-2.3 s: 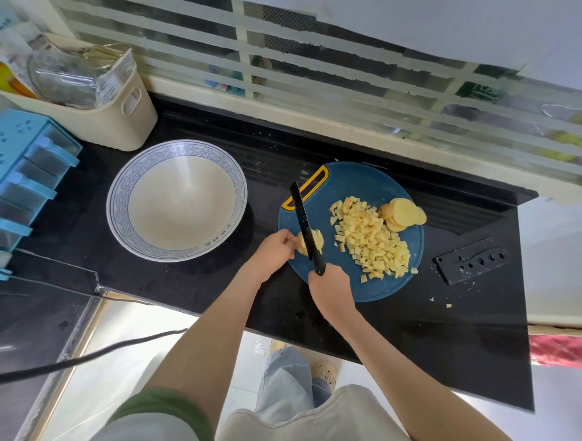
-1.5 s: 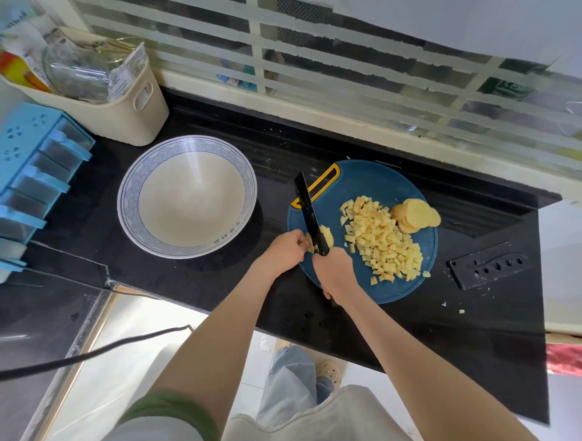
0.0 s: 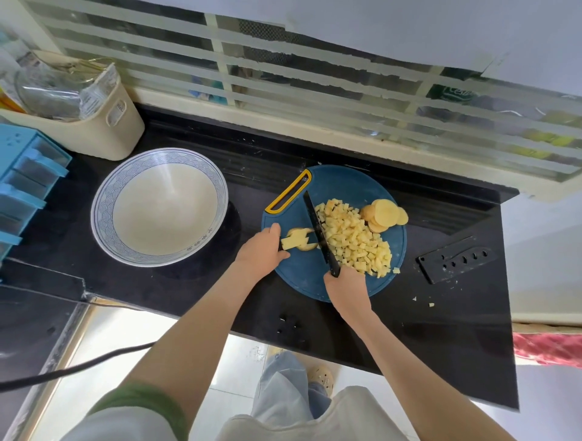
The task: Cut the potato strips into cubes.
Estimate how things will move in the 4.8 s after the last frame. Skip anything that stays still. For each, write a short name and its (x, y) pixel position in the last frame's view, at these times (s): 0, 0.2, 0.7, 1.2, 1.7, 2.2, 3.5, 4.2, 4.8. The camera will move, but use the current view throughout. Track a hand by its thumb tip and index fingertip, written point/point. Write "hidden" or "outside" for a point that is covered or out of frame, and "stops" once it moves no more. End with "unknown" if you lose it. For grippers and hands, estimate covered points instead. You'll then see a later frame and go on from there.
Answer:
black kitchen knife: (320, 235) (321, 233) (312, 234) (315, 229) (309, 231) (308, 229) (320, 220) (306, 223) (303, 234)
left hand: (288, 251)/(279, 236) (289, 248)/(282, 234) (302, 254)/(289, 224) (300, 250)/(287, 222) (295, 249)/(288, 223) (296, 253)/(289, 227) (295, 236)/(286, 218) (285, 246)/(286, 218) (281, 243)/(287, 214)
right hand: (330, 273)/(330, 281) (329, 270)/(330, 279) (321, 271)/(322, 281) (324, 265)/(326, 273) (319, 267)/(320, 278) (318, 266)/(317, 276) (329, 260)/(330, 272) (316, 264)/(317, 272) (311, 272)/(313, 278)

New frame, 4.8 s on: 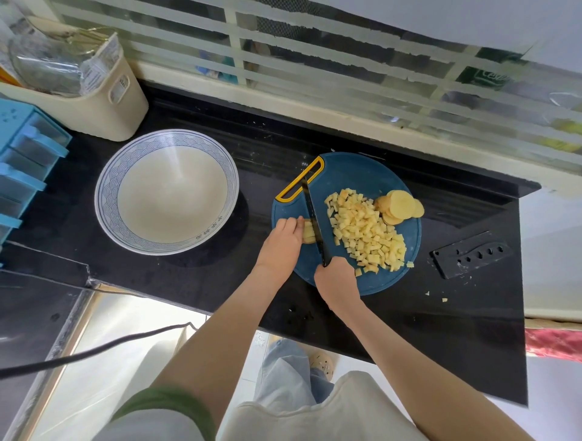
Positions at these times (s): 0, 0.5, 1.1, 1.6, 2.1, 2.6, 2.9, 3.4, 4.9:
black kitchen knife: (316, 225) (316, 213) (310, 220) (311, 214) (305, 222) (305, 212) (307, 218) (298, 223) (372, 247)
left hand: (292, 233)/(299, 204) (291, 236)/(299, 206) (290, 234)/(298, 205) (302, 237)/(294, 207) (296, 232)/(293, 224) (297, 233)/(294, 224) (292, 237)/(290, 220) (292, 232)/(290, 227) (360, 224)/(366, 231)
right hand: (323, 263)/(325, 270) (321, 255)/(324, 265) (318, 263)/(320, 268) (319, 255)/(320, 265) (316, 263)/(318, 269) (312, 253)/(312, 260) (314, 259)/(314, 267) (310, 262)/(311, 269) (387, 255)/(394, 253)

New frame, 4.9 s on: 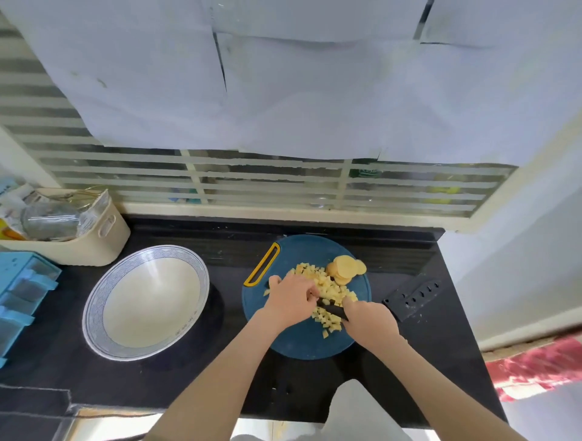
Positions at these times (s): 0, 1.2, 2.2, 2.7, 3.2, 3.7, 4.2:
black kitchen knife: (329, 307) (336, 307) (327, 293) (369, 286) (376, 281) (373, 267) (370, 260)
small stack of round potato slices: (346, 266) (346, 266) (346, 266) (346, 266) (346, 266) (351, 265) (342, 245)
left hand: (311, 289)/(319, 294) (336, 283)/(324, 270) (287, 296)/(282, 288) (354, 325)/(359, 315) (366, 301)/(364, 298) (354, 273)/(347, 252) (330, 256)/(333, 257)
right hand: (342, 311)/(348, 308) (358, 313)/(364, 311) (341, 309)/(347, 319) (381, 321)/(380, 331) (384, 313)/(384, 323) (383, 294)/(382, 303) (378, 288)/(376, 294)

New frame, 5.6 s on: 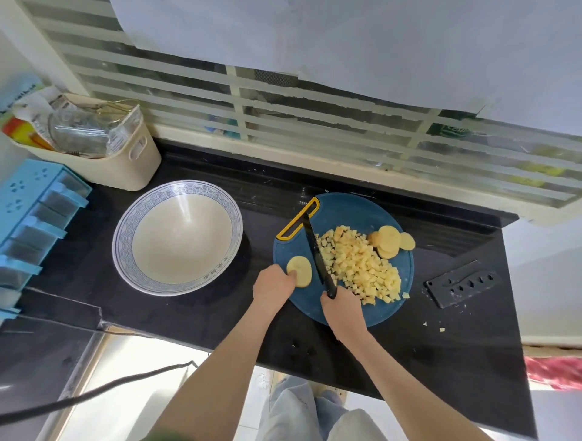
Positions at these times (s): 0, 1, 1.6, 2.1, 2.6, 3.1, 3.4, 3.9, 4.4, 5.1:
black kitchen knife: (318, 257) (311, 263) (313, 251) (307, 269) (300, 252) (303, 271) (301, 269) (296, 257) (292, 265) (332, 240)
left hand: (291, 267)/(283, 279) (290, 266)/(288, 276) (290, 266)/(287, 277) (289, 265)/(287, 276) (288, 266)/(287, 275) (287, 276)/(285, 274) (289, 279)/(285, 274) (285, 288)/(283, 275) (287, 288)/(284, 271) (319, 269)/(292, 255)
right hand: (326, 292)/(327, 303) (319, 299)/(319, 304) (319, 291)/(320, 299) (317, 306)/(318, 311) (313, 288)/(313, 293) (314, 307)/(314, 314) (314, 305)/(315, 312) (311, 294)/(310, 302) (307, 301)/(307, 306) (339, 278)/(339, 288)

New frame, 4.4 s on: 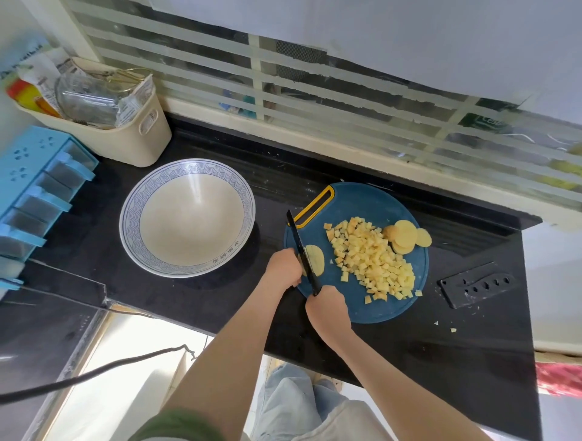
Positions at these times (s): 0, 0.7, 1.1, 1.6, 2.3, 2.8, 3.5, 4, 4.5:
black kitchen knife: (303, 254) (347, 231) (341, 249) (335, 260) (335, 258) (326, 258) (325, 246) (320, 258) (319, 242)
left hand: (296, 277)/(293, 260) (330, 261)/(303, 244) (324, 265)/(313, 239) (315, 281)/(302, 249) (320, 272)/(314, 246) (320, 269)/(312, 247) (315, 273)/(310, 249) stops
right hand: (316, 292)/(316, 297) (351, 270)/(350, 281) (352, 289)/(352, 299) (348, 299)/(347, 309) (347, 296)/(347, 305) (339, 295)/(339, 302) (334, 285)/(334, 292) (331, 295)/(331, 302) (328, 280)/(326, 288)

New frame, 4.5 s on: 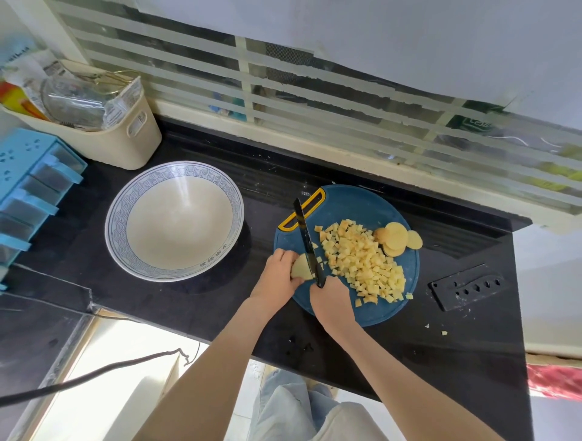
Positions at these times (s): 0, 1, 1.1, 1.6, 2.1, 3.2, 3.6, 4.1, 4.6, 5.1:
black kitchen knife: (309, 245) (305, 245) (304, 249) (300, 260) (298, 255) (324, 238) (357, 233) (371, 251) (372, 268) (373, 270)
small stack of round potato slices: (303, 267) (302, 268) (301, 268) (305, 268) (304, 268) (317, 265) (338, 261) hidden hidden hidden
left hand: (303, 276)/(299, 254) (295, 269)/(294, 258) (287, 262)/(285, 260) (290, 265)/(286, 266) (285, 272)/(285, 271) (305, 272)/(308, 264) (328, 244)/(345, 237) (340, 231)/(357, 222) (342, 248)/(366, 238) (366, 257)/(363, 256)
right hand: (318, 283)/(317, 291) (315, 283)/(313, 294) (315, 289)/(314, 299) (313, 299)/(315, 306) (312, 297)/(311, 307) (332, 283)/(337, 292) (355, 281)/(369, 290) (393, 275)/(398, 279) (402, 287)/(407, 282) (401, 292)/(405, 282)

